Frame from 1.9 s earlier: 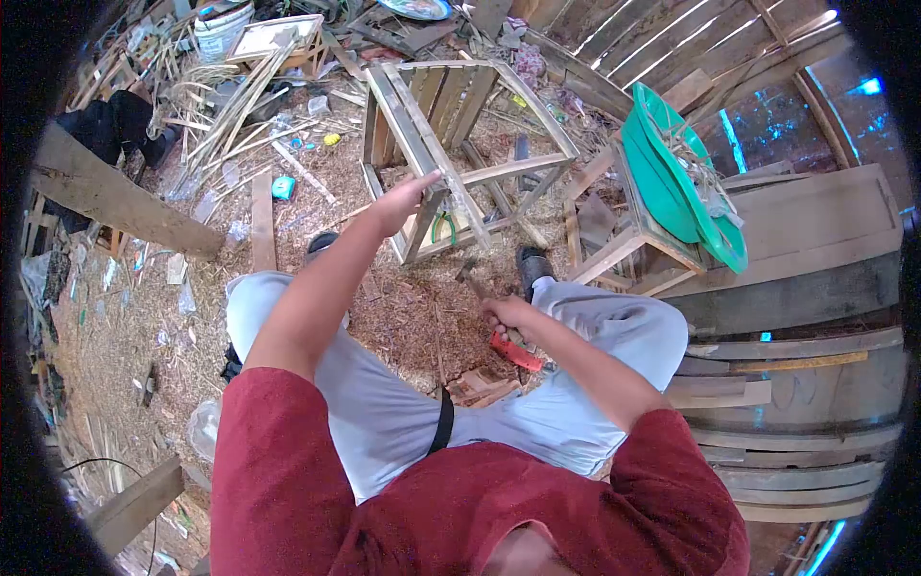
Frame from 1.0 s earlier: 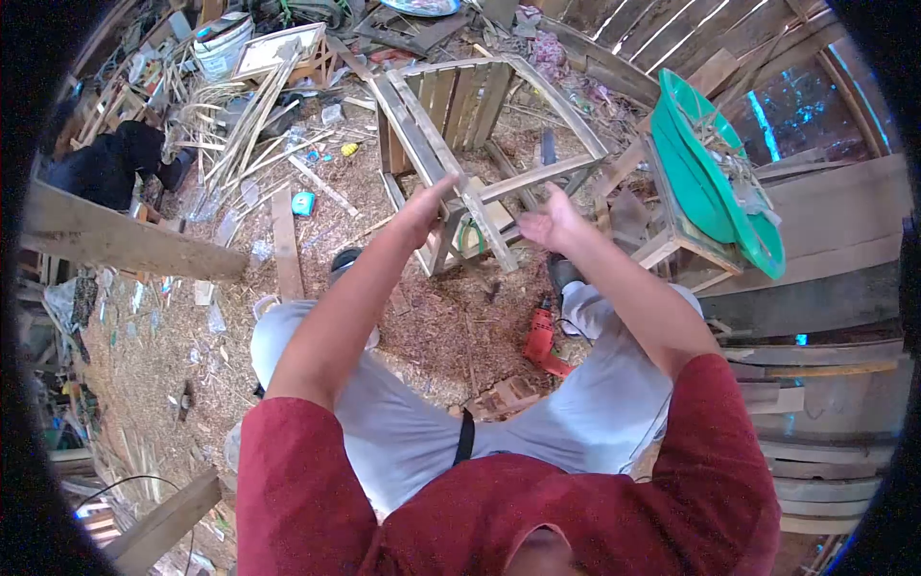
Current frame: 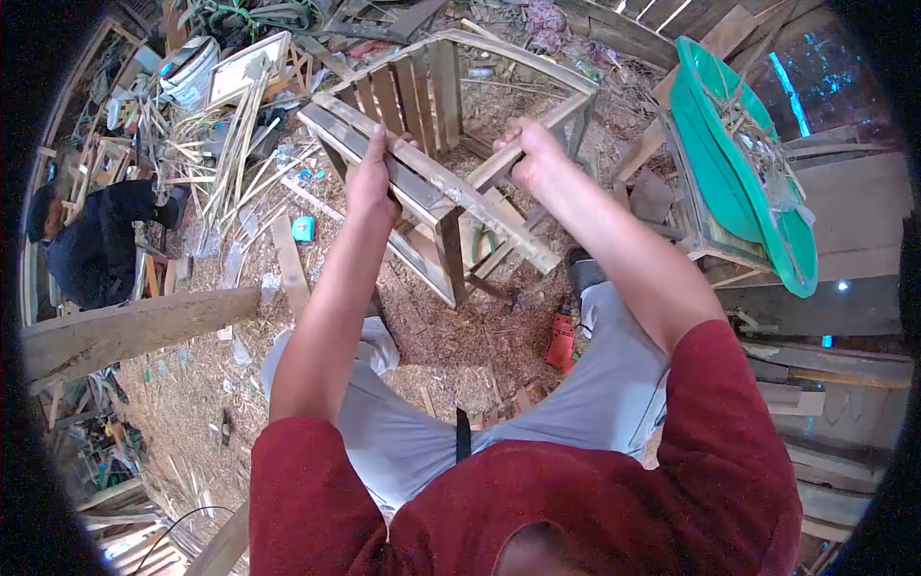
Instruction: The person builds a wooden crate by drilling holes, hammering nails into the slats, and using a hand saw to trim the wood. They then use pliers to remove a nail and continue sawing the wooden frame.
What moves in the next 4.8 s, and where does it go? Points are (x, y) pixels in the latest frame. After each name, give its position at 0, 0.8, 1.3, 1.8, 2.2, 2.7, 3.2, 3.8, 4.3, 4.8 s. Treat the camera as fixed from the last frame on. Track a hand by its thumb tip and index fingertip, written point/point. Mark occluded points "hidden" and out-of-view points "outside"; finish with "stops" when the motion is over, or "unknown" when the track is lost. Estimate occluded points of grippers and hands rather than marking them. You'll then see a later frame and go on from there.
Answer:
slatted wooden crate: (439, 161) (414, 188) (425, 185) (465, 155) (486, 119) (478, 120) (467, 155) (439, 185) (428, 228) (465, 245)
hand saw with dark handle: (558, 132) (558, 132) (558, 132) (558, 132) (566, 143) (576, 150) (664, 118) (658, 224) (635, 274) (657, 340)
left hand: (379, 129)/(396, 138) (372, 183)/(403, 177) (349, 190)/(369, 190) (424, 218)/(393, 236) (487, 227)/(493, 173) (523, 217)/(500, 182) (507, 225)/(486, 176) (495, 259)/(452, 219) (503, 273)/(452, 241) (528, 331)/(484, 290)
right hand: (510, 121)/(511, 123) (573, 204)/(575, 204) (514, 315)/(517, 314) (562, 204)/(570, 191) (565, 179)/(568, 165) (572, 159)/(576, 166) (682, 101)/(672, 117) (685, 282)/(666, 274) (659, 351)/(647, 324) (666, 398)/(658, 373)

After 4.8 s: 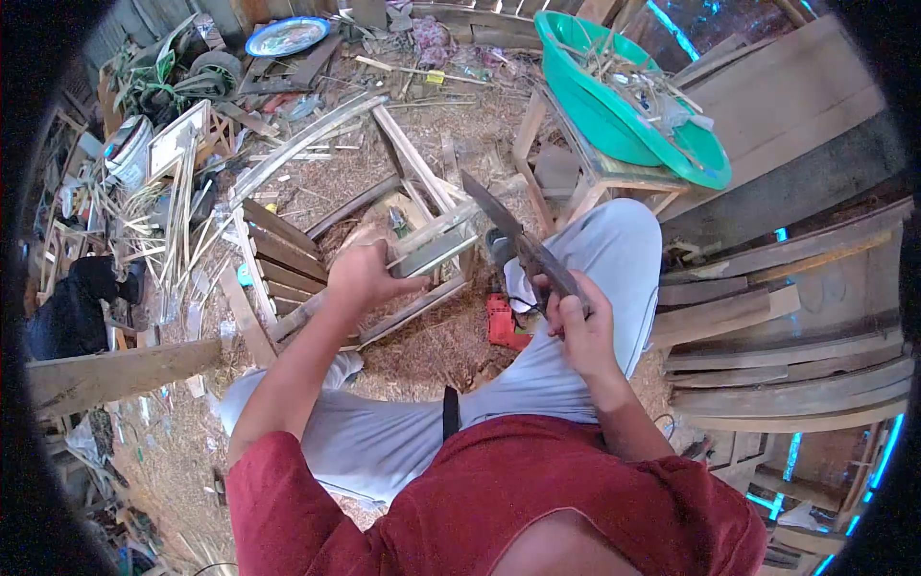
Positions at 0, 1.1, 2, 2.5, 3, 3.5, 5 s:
slatted wooden crate: (350, 223) (388, 226) (380, 244) (382, 245) (376, 235) stops
hand saw with dark handle: (521, 240) (561, 259) (551, 270) (545, 257) (546, 250) (537, 249) (545, 259)
left hand: (422, 285)/(379, 262) (464, 220)/(459, 231) (473, 231)/(460, 252) (484, 236)/(472, 262) stops
right hand: (555, 294)/(542, 276) (600, 301)/(570, 300) (567, 288)/(563, 303) (560, 253)/(553, 278) (562, 244)/(556, 270) (546, 251)/(543, 267) (566, 275)/(558, 297)

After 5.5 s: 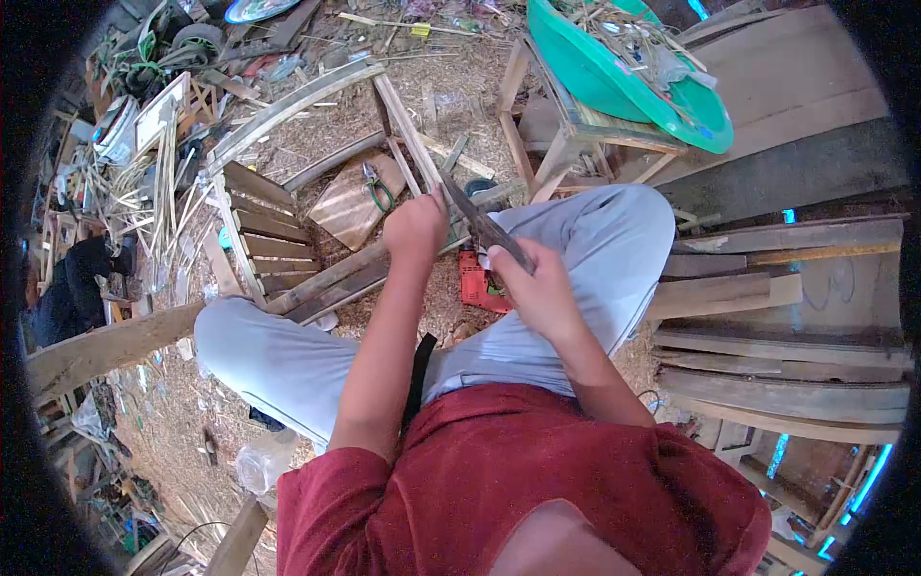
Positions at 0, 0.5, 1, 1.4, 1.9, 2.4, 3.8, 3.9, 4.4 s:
slatted wooden crate: (328, 193) (328, 193) (329, 193) (330, 192) (338, 196) (336, 199) (344, 194) (344, 194) (352, 185)
hand saw with dark handle: (484, 228) (488, 226) (502, 244) (483, 229) (493, 240) (496, 245) (494, 247) (498, 251) (489, 246)
right hand: (497, 253)/(499, 272) (500, 247)/(499, 268) (516, 273)/(518, 297) (505, 265)/(504, 281) (500, 265)/(506, 283) (510, 275)/(511, 295) (505, 277)/(505, 290) (504, 283)/(505, 292) (493, 279)/(494, 289)

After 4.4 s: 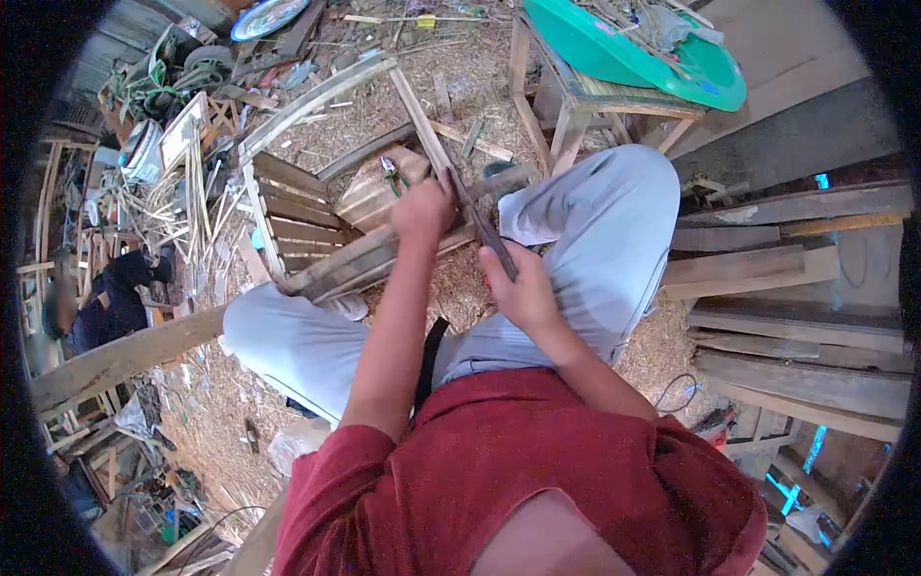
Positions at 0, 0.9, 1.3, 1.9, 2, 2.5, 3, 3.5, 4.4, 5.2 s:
hand saw with dark handle: (481, 223) (493, 243) (486, 212) (486, 218) (499, 238) (486, 211) (490, 221) (483, 204) (497, 226) (507, 236)
right hand: (485, 256)/(491, 266) (501, 275)/(509, 296) (494, 241)/(498, 261) (489, 248)/(494, 260) (509, 277)/(511, 288) (494, 247)/(500, 259) (508, 271)/(506, 291) (505, 239)/(509, 261) (512, 264)/(514, 281) (521, 271)/(525, 295)

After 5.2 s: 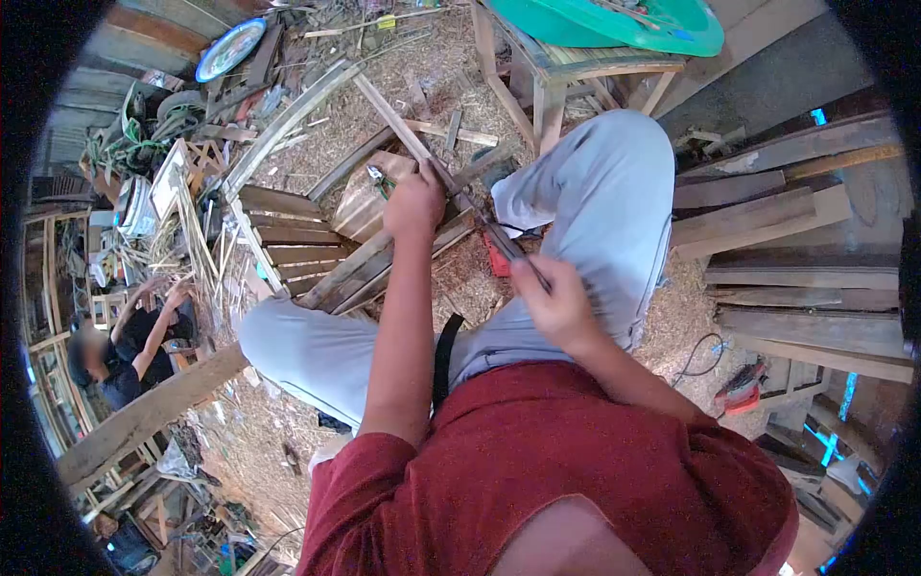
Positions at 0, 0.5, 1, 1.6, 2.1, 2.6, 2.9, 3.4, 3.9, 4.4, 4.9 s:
hand saw with dark handle: (492, 230) (467, 204) (495, 226) (481, 215) (476, 208) (494, 223) (479, 214) (465, 197) (488, 229) (491, 230) (472, 207)
right hand: (512, 265)/(521, 289) (478, 223)/(489, 243) (510, 254)/(520, 278) (503, 245)/(515, 271) (491, 234)/(499, 248) (521, 257)/(524, 275) (501, 239)/(514, 270) (481, 216)/(488, 224) (501, 267)/(509, 274) (508, 271)/(516, 276) (493, 226)/(499, 236)

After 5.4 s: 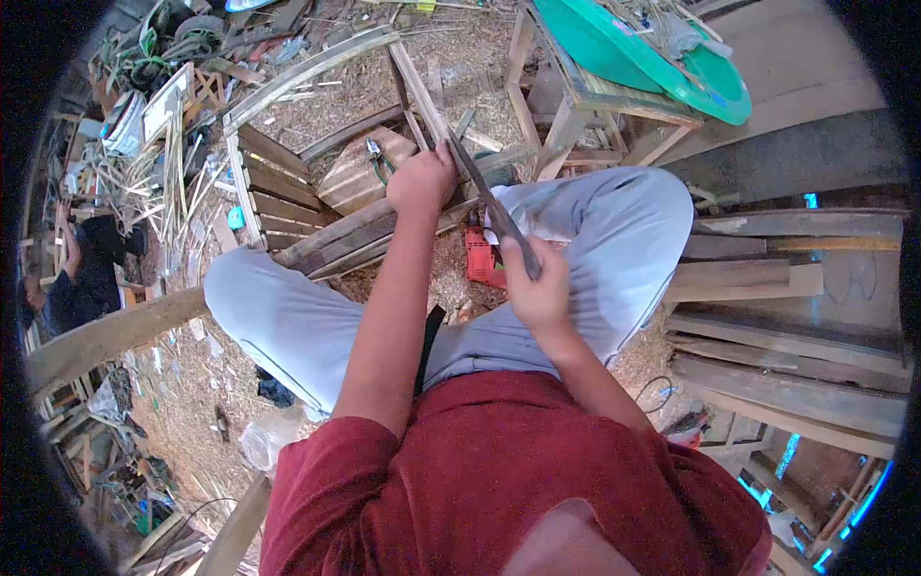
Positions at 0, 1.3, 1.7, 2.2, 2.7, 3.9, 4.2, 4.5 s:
hand saw with dark handle: (497, 215) (509, 219) (501, 212) (499, 207) (491, 191) (506, 220) (508, 220) (514, 221)
right hand: (504, 242)/(503, 252) (521, 245)/(522, 261) (509, 237)/(512, 252) (509, 238)/(508, 246) (501, 222)/(506, 238) (519, 240)/(515, 254) stops

